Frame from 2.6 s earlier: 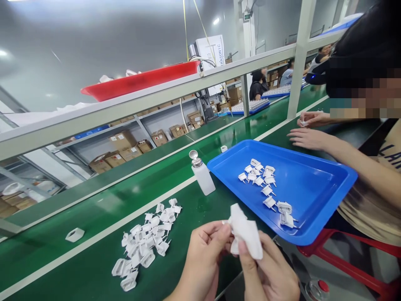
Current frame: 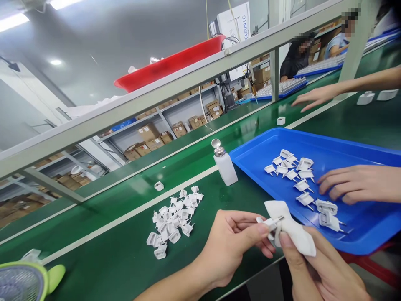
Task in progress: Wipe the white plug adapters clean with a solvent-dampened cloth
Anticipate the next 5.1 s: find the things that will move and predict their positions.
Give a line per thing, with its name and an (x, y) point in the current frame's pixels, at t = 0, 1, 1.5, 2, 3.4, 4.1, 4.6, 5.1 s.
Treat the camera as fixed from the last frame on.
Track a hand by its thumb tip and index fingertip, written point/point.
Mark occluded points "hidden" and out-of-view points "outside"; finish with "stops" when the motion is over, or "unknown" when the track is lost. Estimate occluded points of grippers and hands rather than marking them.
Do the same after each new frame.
white cleaning cloth: (292, 228) (303, 222) hidden hidden (238, 226) (260, 225) (258, 235) (263, 225)
white plug adapter: (271, 226) (264, 213) (326, 181) stops
white plug adapter: hidden hidden hidden (232, 225) (232, 230) (249, 244) (236, 225) (240, 225)
left hand: (275, 227)/(279, 230) (270, 221)/(269, 204) (220, 198)/(227, 195) (231, 214)/(233, 214) (223, 233)/(238, 227) (257, 266)/(244, 237) (246, 237)/(235, 229) (236, 223)/(237, 231)
right hand: (283, 238)/(276, 235) (296, 235)/(300, 218) unknown

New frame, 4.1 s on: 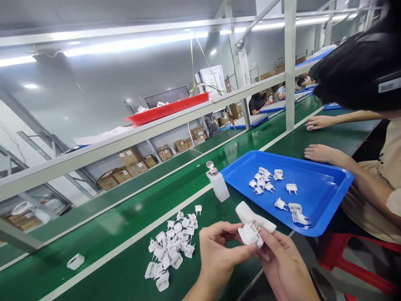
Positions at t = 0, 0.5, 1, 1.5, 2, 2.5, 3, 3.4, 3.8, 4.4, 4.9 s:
white cleaning cloth: (254, 217) (254, 226) (256, 220) (255, 216) (258, 223) (267, 221) (258, 225) (258, 234) (256, 228) (256, 237) (263, 227)
white plug adapter: (249, 234) (237, 223) (240, 225) (242, 227) (244, 231) (244, 232) (242, 233) (242, 237) (242, 231) (239, 226) (250, 241)
left hand: (257, 247)/(245, 230) (246, 229)/(238, 227) (238, 220)/(239, 229) (251, 232)/(241, 226) (252, 239)/(242, 228) (254, 238)/(242, 232) (248, 230)/(242, 231) (246, 228)/(240, 233) (244, 225)/(239, 232) (241, 223)/(241, 231) (262, 253)/(249, 235)
right hand: (260, 227)/(253, 231) (249, 235)/(242, 238) (257, 239)/(246, 228) (258, 220)/(255, 232) (260, 236)/(250, 233) (268, 236)/(260, 240) (260, 231)/(252, 239) (254, 244)/(245, 246) (256, 243)/(245, 240) (258, 250)/(243, 244) (264, 230)/(256, 235)

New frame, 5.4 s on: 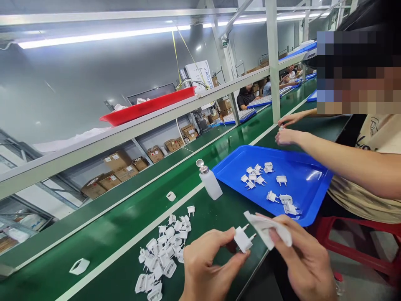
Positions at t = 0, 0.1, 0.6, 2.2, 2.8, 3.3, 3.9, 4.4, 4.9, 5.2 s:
white cleaning cloth: (268, 228) (258, 236) (251, 234) hidden hidden (246, 230) (219, 240) (215, 235) (221, 233) (217, 237)
white plug adapter: (242, 240) (242, 241) (242, 238) (259, 196) (257, 193) stops
white plug adapter: (191, 210) (191, 210) (191, 210) (191, 210) (202, 221) (215, 234) (220, 242) (218, 242) (213, 236) (211, 234)
left hand: (244, 248)/(241, 235) (242, 247)/(241, 236) (235, 248)/(239, 241) (261, 208)/(260, 192) (201, 208)/(196, 202) (213, 241)/(215, 218) (213, 249)/(221, 243) (216, 249)/(222, 243) (212, 245)/(211, 232) (211, 241)/(209, 234)
right hand: (271, 234)/(257, 223) (266, 247)/(248, 229) (258, 249)/(241, 235) unknown

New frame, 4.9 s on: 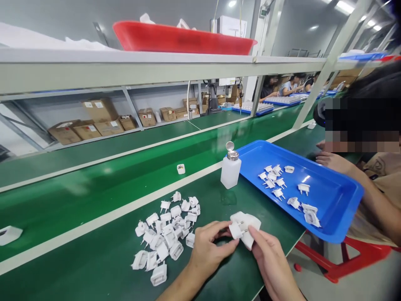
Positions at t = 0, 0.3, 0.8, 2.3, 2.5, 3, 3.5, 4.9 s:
white cleaning cloth: (249, 228) (243, 232) (238, 231) (248, 221) (245, 227) (246, 235) (252, 232) hidden
white plug adapter: (236, 229) (231, 224) (224, 221) (236, 231) (237, 234) (236, 236) (243, 239) (299, 187)
left hand: (237, 239)/(235, 224) (233, 233)/(230, 225) (229, 227)/(225, 220) (236, 229)/(235, 234) (238, 234)/(235, 235) (235, 232)/(235, 238) (241, 248)/(244, 236) (238, 172)/(219, 162)
right hand: (249, 225)/(239, 231) (241, 230)/(246, 253) (235, 242)/(225, 247) (249, 238)/(244, 242) (248, 245)/(239, 247) (249, 247)/(240, 249) (252, 243)/(253, 257) unknown

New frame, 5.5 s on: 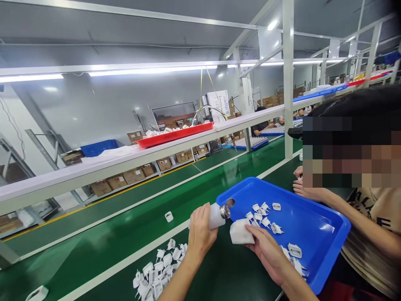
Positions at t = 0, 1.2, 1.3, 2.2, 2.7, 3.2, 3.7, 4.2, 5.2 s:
white cleaning cloth: (241, 232) (232, 233) (232, 233) (232, 232) (235, 229) (239, 248) (246, 297) (250, 282) outside
white plug adapter: hidden hidden hidden hidden hidden hidden hidden (226, 292) outside
left hand: (209, 224)/(212, 204) (199, 223)/(215, 206) (200, 222)/(215, 206) (202, 228)/(215, 209) (214, 226)/(210, 208) (217, 223)/(202, 208) (199, 257)/(198, 249) (215, 297)/(227, 290) outside
right hand: (246, 222)/(243, 224) (235, 223)/(232, 225) (235, 223)/(231, 224) (235, 223)/(232, 225) (240, 221)/(237, 222) (242, 240)/(240, 237) (253, 299)/(252, 295) (250, 284)/(247, 292) outside

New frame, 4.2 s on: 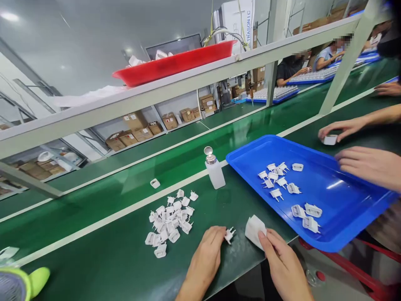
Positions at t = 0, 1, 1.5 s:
white cleaning cloth: (256, 232) (240, 245) (235, 233)
white plug adapter: (229, 236) (232, 247) (229, 242)
left hand: (219, 238)/(231, 235) (223, 253)/(236, 244) (227, 249)/(234, 239)
right hand: (257, 235)/(250, 237) (249, 265)/(228, 246) (236, 245)/(224, 241)

